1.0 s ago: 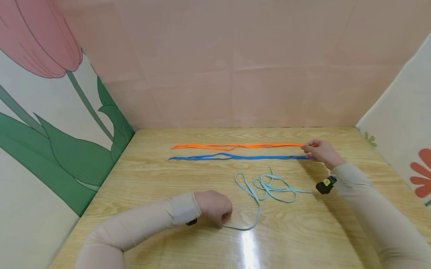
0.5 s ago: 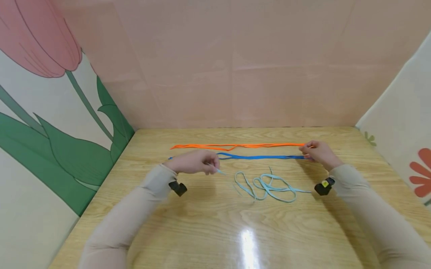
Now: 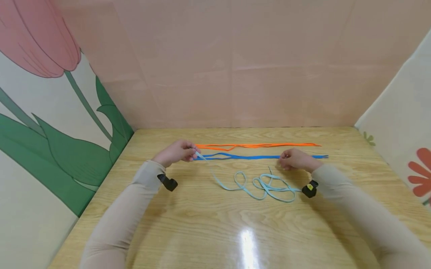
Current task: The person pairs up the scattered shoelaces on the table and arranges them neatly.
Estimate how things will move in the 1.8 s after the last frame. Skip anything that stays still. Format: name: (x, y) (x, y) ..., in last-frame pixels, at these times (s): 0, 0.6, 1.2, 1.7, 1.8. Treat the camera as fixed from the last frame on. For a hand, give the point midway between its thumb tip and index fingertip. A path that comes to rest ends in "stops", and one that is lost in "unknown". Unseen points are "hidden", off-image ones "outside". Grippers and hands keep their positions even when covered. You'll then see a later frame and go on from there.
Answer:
light blue shoelace: (242, 184) (243, 185) (240, 179) (256, 142) (256, 126)
left hand: (206, 152) (206, 155) (194, 144) (165, 135) (160, 134)
right hand: (288, 163) (276, 177) (289, 158) (360, 117) (365, 118)

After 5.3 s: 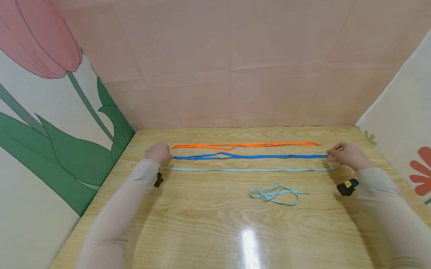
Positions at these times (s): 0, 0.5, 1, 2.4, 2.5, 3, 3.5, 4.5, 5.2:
light blue shoelace: (276, 194) (276, 194) (276, 194) (275, 196) (274, 195) (270, 195) (263, 189) (251, 154) hidden
left hand: (178, 159) (218, 154) (273, 185) (283, 168) (281, 162) (272, 155) (242, 126) (168, 156) unknown
right hand: (338, 153) (324, 152) (321, 153) (314, 155) (309, 161) (303, 196) (308, 176) (344, 149) unknown

